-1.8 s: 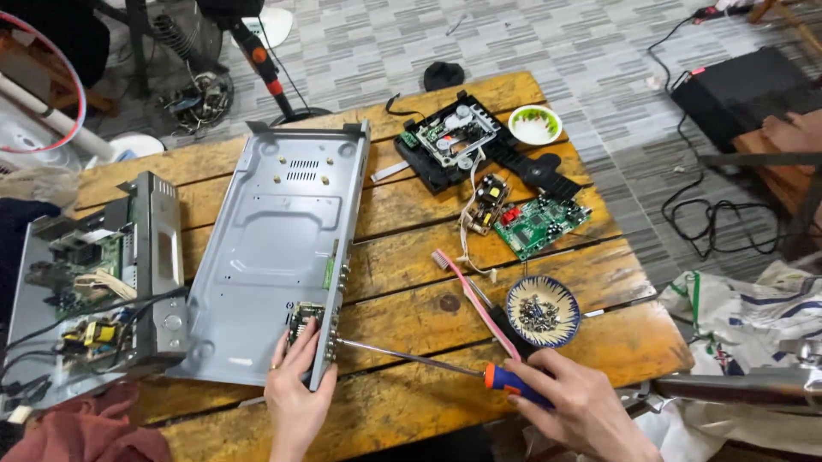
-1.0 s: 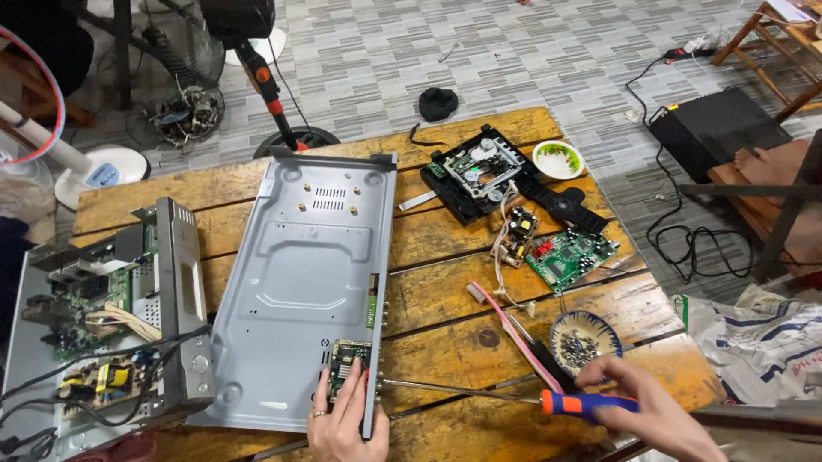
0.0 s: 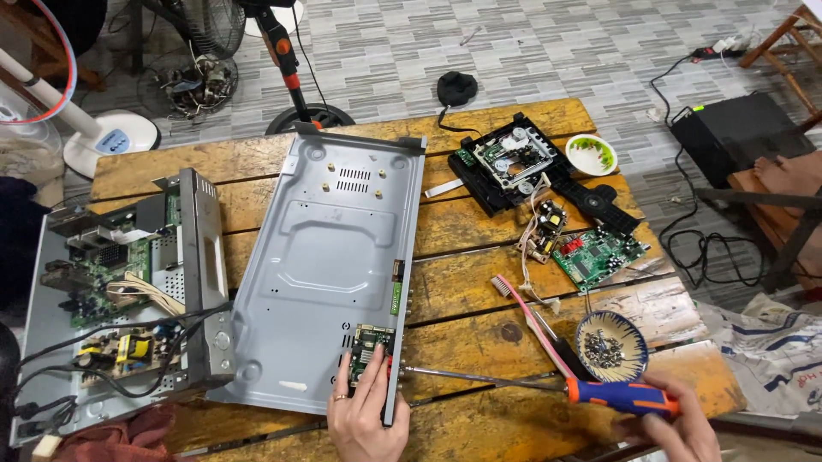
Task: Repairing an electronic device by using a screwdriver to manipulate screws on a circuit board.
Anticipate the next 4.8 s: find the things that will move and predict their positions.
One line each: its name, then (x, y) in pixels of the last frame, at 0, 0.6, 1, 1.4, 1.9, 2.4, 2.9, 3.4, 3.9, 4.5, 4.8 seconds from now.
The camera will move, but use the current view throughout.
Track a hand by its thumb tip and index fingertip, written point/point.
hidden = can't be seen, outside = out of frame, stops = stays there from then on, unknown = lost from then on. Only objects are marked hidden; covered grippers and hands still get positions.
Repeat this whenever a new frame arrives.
gray metal device chassis: (330, 267) (332, 268) (346, 260) (364, 256) (367, 253) (366, 253) (363, 252) (362, 252) (350, 254) (359, 262) (370, 265)
long blue and orange screwdriver: (550, 388) (547, 393) (556, 394) (549, 399) (551, 401) (550, 407) (549, 412) (549, 418) (548, 406) (557, 372) (569, 346)
left hand: (393, 395)/(389, 358) (397, 393)/(388, 358) (399, 392)/(394, 358) (407, 391)/(403, 355) (409, 392)/(404, 355) (410, 391)/(404, 354) (408, 391)/(400, 355) (408, 391)/(401, 356) (407, 384)/(399, 353) (414, 418)/(398, 368) (420, 417)/(398, 378)
right hand: (645, 416)/(645, 380) (636, 406)/(627, 394) (650, 415)/(644, 388) (638, 412)/(630, 394) (643, 414)/(632, 393) (646, 413)/(640, 410) (645, 417)/(636, 422) (646, 427)/(634, 428) (622, 387)/(615, 381) (646, 390)/(643, 354) (650, 346)/(650, 312)

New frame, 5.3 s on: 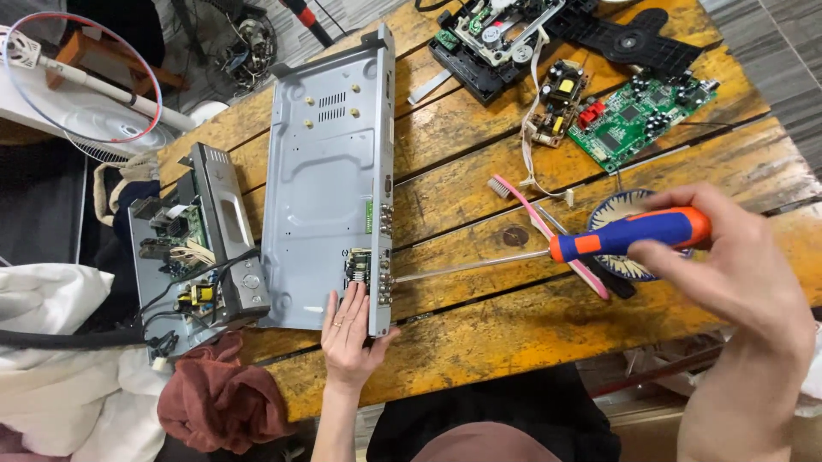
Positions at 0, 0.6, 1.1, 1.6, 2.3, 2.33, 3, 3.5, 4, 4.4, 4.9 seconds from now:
gray metal device chassis: (330, 190) (324, 194) (324, 191) (319, 189) stops
long blue and orange screwdriver: (552, 252) (550, 257) (555, 258) (585, 252) (567, 303) stops
right hand: (635, 254)/(648, 199) (636, 266)/(670, 199) (657, 254)/(677, 200) (690, 233)/(709, 222) (672, 312)/(673, 277) (670, 311)/(671, 276) (666, 313)/(666, 279) stops

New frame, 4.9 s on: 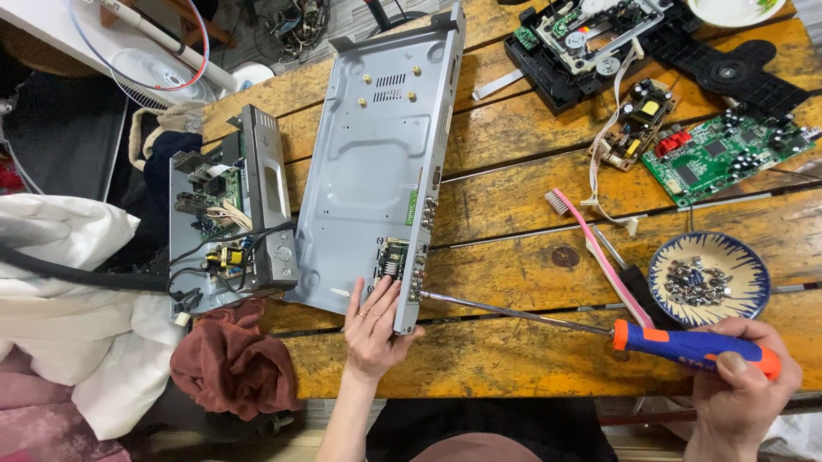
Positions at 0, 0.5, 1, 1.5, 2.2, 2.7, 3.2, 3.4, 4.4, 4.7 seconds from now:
left hand: (424, 332)/(405, 296) (425, 332)/(404, 296) (425, 332)/(405, 295) (425, 332)/(405, 296) (426, 332)/(406, 295) (435, 327)/(411, 321) (435, 328)/(415, 324) (412, 333)/(407, 323) (419, 341)/(413, 240) (436, 343)/(409, 239)
right hand: (723, 363)/(724, 329) (721, 362)/(724, 329) (723, 361)/(725, 327) (723, 361)/(725, 328) (721, 365)/(722, 330) (707, 396)/(725, 355) (712, 372)/(737, 328) (709, 376)/(748, 315) (698, 359)/(712, 314) (699, 381)/(726, 338)

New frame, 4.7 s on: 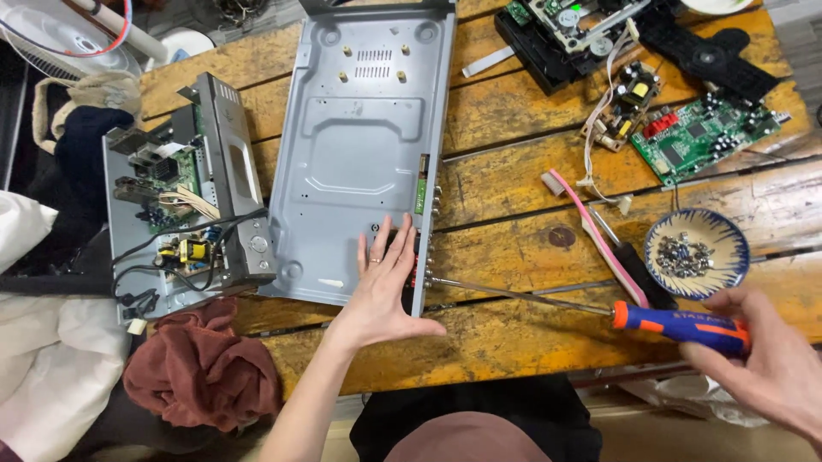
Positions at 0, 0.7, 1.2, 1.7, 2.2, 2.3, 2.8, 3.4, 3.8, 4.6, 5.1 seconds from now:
gray metal device chassis: (358, 154) (361, 156) (356, 155) (352, 151) (352, 147) (351, 149) (347, 157) (338, 162) (345, 160) stops
long blue and orange screwdriver: (601, 312) (608, 304) (611, 305) (617, 331) (618, 322) (625, 320) (624, 254) (626, 256) (623, 272) (562, 252) (563, 239)
left hand: (448, 336)/(414, 228) (434, 327)/(419, 231) (414, 290)/(419, 233) (410, 281)/(418, 231) stops
right hand: (693, 353)/(713, 311) (722, 341)/(732, 302) (719, 334)/(741, 303) (707, 359)/(733, 323) (712, 354)/(739, 308) (718, 342)/(745, 299) (723, 249)/(750, 198) (728, 252)/(742, 213) (722, 271)/(733, 247) (576, 322)/(611, 311) (673, 313)/(696, 305)

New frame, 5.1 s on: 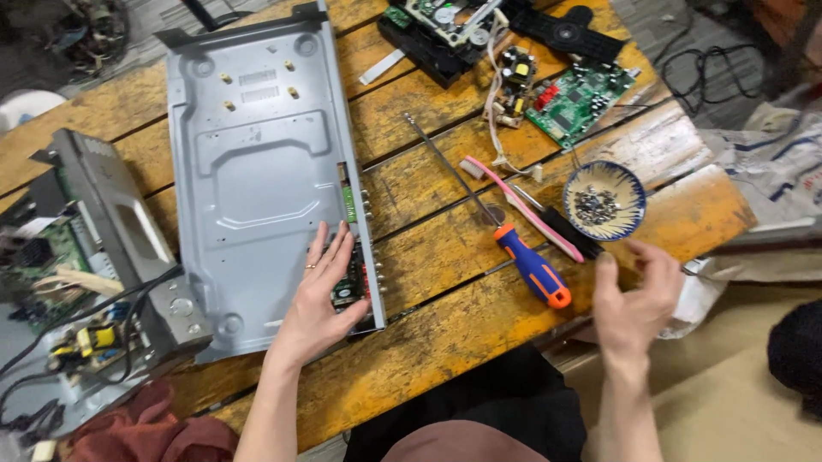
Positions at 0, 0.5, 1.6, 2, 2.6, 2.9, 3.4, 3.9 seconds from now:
gray metal device chassis: (266, 189) (275, 187) (316, 196) (309, 194) stops
small black screwdriver: (556, 222) (577, 237) (486, 341) (467, 333) (462, 328) (462, 328) (468, 308) (462, 301)
left hand: (369, 298)/(352, 234) (417, 324)/(367, 310) (383, 344)/(375, 378) (380, 344)/(371, 377) (380, 344)/(371, 377) (381, 343)/(373, 376) (397, 323)/(391, 344) (374, 325)/(375, 322)
right hand: (607, 255)/(622, 243) (612, 266)/(623, 257) (531, 361)/(540, 343) (514, 349)/(517, 333) (505, 340)/(509, 326) (504, 339)/(509, 324) (493, 315)/(502, 302) (481, 308)/(477, 290)

